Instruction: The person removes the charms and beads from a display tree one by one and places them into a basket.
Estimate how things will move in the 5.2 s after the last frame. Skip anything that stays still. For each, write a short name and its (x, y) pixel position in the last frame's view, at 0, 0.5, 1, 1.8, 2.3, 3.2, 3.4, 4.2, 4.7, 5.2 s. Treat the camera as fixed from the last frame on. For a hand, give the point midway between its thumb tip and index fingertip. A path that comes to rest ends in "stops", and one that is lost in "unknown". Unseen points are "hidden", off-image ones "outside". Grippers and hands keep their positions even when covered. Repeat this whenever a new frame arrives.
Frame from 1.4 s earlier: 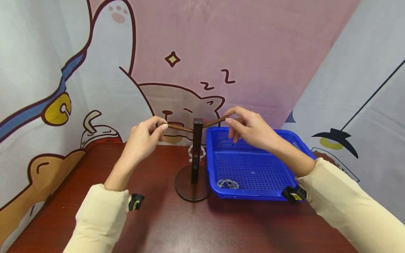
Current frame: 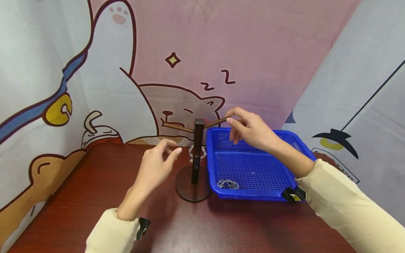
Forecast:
left hand: (183, 148) (199, 165) (201, 170) (196, 167) (188, 163) (178, 151) (178, 150) (180, 145) stops

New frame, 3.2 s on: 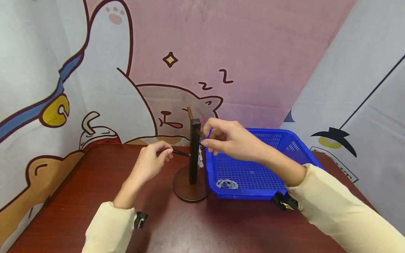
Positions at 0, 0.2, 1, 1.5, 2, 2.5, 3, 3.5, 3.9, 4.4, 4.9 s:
right hand: (209, 142) (206, 142) (199, 144) (205, 151) (209, 163) (207, 170) (205, 171) (202, 173) (203, 173) (204, 173) (207, 166)

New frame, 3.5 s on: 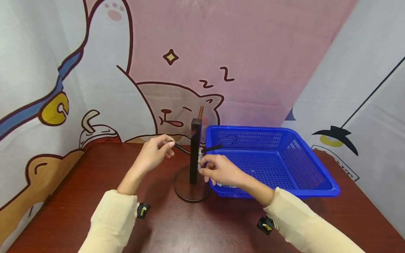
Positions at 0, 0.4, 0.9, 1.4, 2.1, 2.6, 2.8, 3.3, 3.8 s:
pale beaded bracelet with white charm: (200, 159) (200, 159) (201, 158) (203, 161) (213, 156) (223, 153) (227, 153) (233, 159) (234, 169)
right hand: (203, 172) (204, 172) (205, 172) (208, 165) (220, 157) (230, 155) (234, 155) (243, 160) (244, 168)

